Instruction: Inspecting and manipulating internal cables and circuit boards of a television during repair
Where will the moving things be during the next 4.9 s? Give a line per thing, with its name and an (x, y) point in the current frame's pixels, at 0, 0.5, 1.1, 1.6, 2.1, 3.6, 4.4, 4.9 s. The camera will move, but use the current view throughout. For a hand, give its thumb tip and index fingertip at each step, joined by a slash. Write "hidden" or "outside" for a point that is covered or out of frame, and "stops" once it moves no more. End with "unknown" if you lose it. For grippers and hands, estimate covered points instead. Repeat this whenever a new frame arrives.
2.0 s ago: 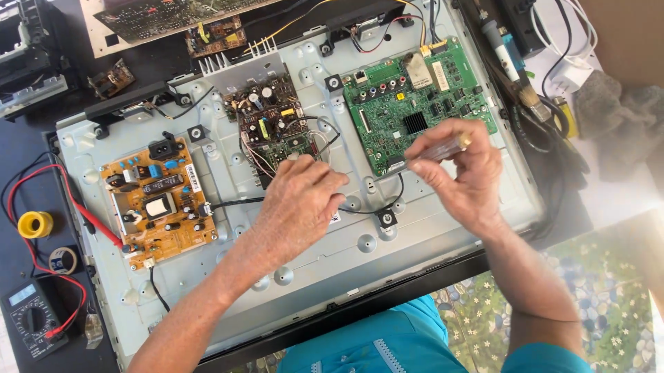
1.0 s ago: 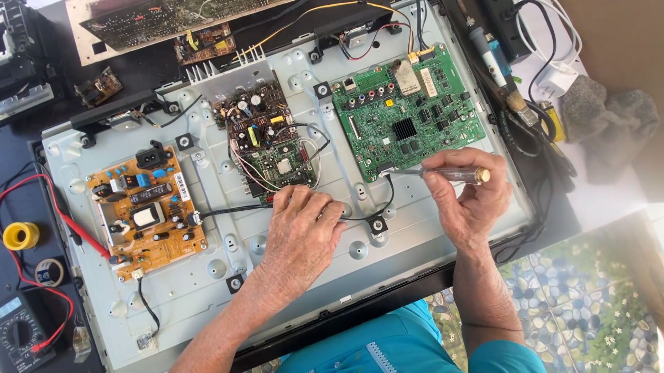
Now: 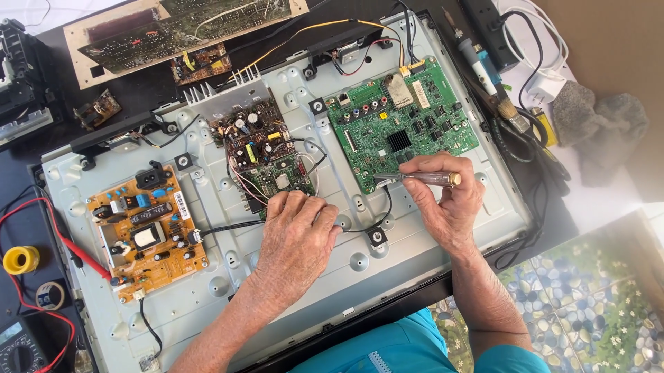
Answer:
clear-handled tester screwdriver with gold cap: (420, 177) (419, 172) (397, 158) (391, 160) (382, 168) (370, 172) (370, 173) (371, 177)
left hand: (337, 226)/(332, 213) (337, 215)/(335, 201) (382, 172)/(385, 164) (381, 165)/(374, 166) (383, 171)/(370, 172) (374, 174)/(369, 170) (372, 174)/(365, 173) (371, 176)/(364, 176)
right hand: (405, 175)/(423, 166) (405, 171)/(423, 160) (379, 161)/(392, 149) (375, 165)/(388, 146) (369, 171)/(379, 144) (373, 166)/(368, 157) (371, 167)/(362, 159) (363, 177)/(373, 163)

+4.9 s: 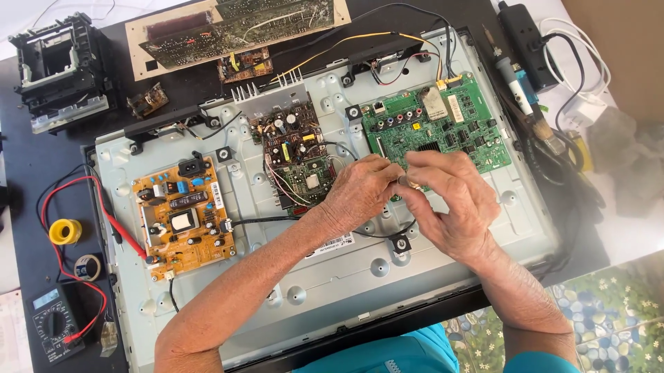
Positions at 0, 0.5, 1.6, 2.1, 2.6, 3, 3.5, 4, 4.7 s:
right hand: (397, 182)/(408, 169) (398, 186)/(405, 172) (407, 181)/(408, 178) (393, 185)/(412, 174) (404, 175)/(411, 173) (400, 182)/(428, 172) (404, 182)/(408, 170) (403, 179)/(407, 171) (403, 181)/(410, 162)

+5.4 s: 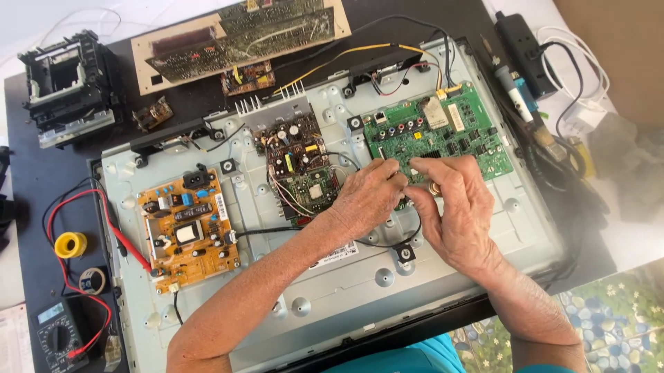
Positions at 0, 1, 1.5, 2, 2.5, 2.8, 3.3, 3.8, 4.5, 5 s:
clear-handled tester screwdriver with gold cap: (421, 188) (486, 196) (460, 189) (475, 183) (443, 216) (430, 228) (554, 84) (512, 61) (494, 71) (504, 80)
left hand: (407, 189)/(395, 189) (369, 167)/(367, 170) (357, 174)/(360, 188) (368, 151)/(369, 144) (416, 222)/(424, 185) (412, 201)/(409, 206) (389, 204)/(389, 183) (375, 209)/(376, 193) (362, 223)/(361, 208) (326, 237)/(325, 221)
right hand: (407, 185)/(415, 160) (513, 195)/(542, 186) (466, 188)/(491, 179) (490, 189)/(523, 176) (438, 221)/(458, 210) (421, 240)/(431, 215) (575, 75)/(579, 71) (518, 48)/(522, 47) (495, 60)/(507, 50) (514, 63)/(518, 63)

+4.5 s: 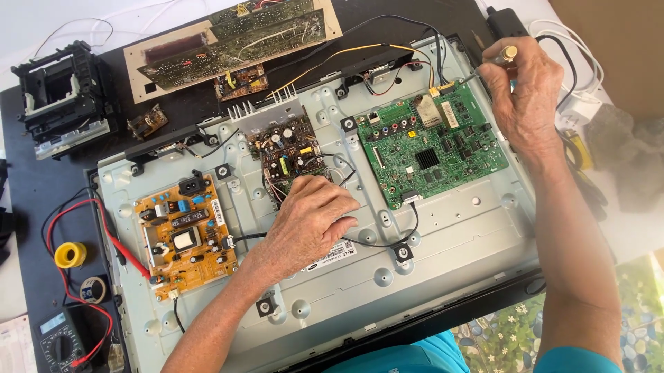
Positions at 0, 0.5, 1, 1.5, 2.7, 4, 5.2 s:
clear-handled tester screwdriver with gold cap: (486, 67) (496, 76) (500, 67) (498, 65) (545, 140) (539, 142) (393, 194)
left hand: (358, 223)/(356, 209) (322, 239)/(320, 224) (315, 244)/(313, 229) (303, 260)/(298, 248) (262, 304)/(260, 292) (258, 298)/(258, 285) (303, 288)/(303, 278)
right hand: (486, 56)/(498, 46) (505, 59)/(509, 58) (513, 48)/(514, 47) (508, 50)/(514, 47) (556, 129)/(562, 125) (547, 130)/(556, 131) (384, 201)/(388, 186)

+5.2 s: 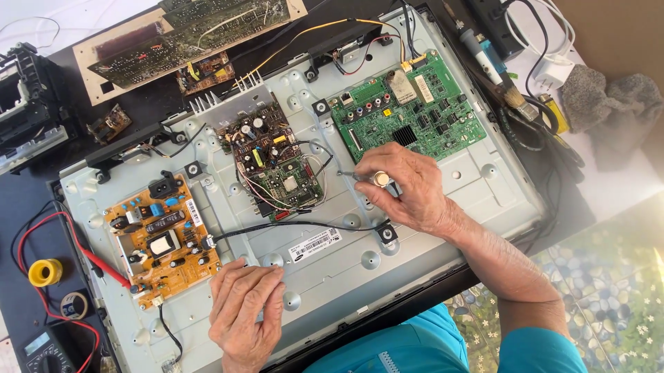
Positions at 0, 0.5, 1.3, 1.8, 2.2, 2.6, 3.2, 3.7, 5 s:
clear-handled tester screwdriver with gold cap: (365, 177) (452, 167) (507, 118) (515, 114) (513, 111) (506, 89) (508, 87) (497, 98) (495, 102)
left hand: (283, 283)/(282, 272) (294, 283)/(293, 268) (449, 123)/(459, 116) (457, 102)/(469, 114) (457, 109)/(473, 115) (475, 110)/(480, 108) (476, 104)/(487, 98) (480, 114)/(483, 112) (485, 124)/(482, 111)
right hand: (357, 186)/(360, 169) (448, 167)/(455, 160) (517, 108)/(526, 107) (520, 104)/(531, 102) (517, 100)/(527, 101) (507, 75)/(521, 77) (529, 77)/(540, 49) (500, 79)/(548, 65) (514, 84)/(538, 69)

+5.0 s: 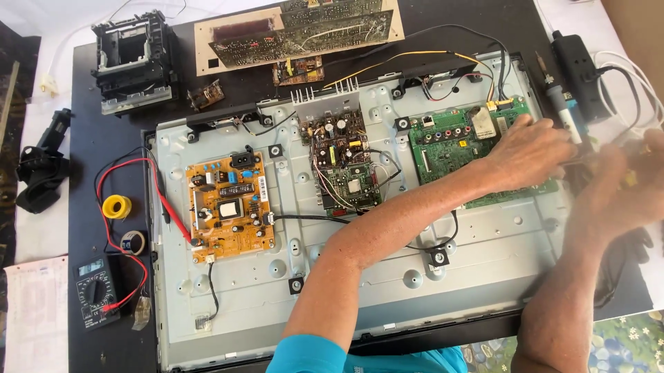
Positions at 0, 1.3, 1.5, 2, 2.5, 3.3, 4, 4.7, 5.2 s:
left hand: (563, 178)/(563, 165) (552, 159)/(549, 166) (554, 167)/(551, 167) (552, 164)/(548, 168) (549, 164)/(549, 168) (547, 160)/(552, 167) stops
right hand: (617, 146)/(651, 137) (640, 145)/(648, 127) (629, 142)/(647, 127) (638, 141)/(650, 124) (632, 153)/(649, 129) (634, 143)/(651, 124) (640, 142)/(650, 122) (643, 141)/(654, 124) (631, 155)/(624, 150)

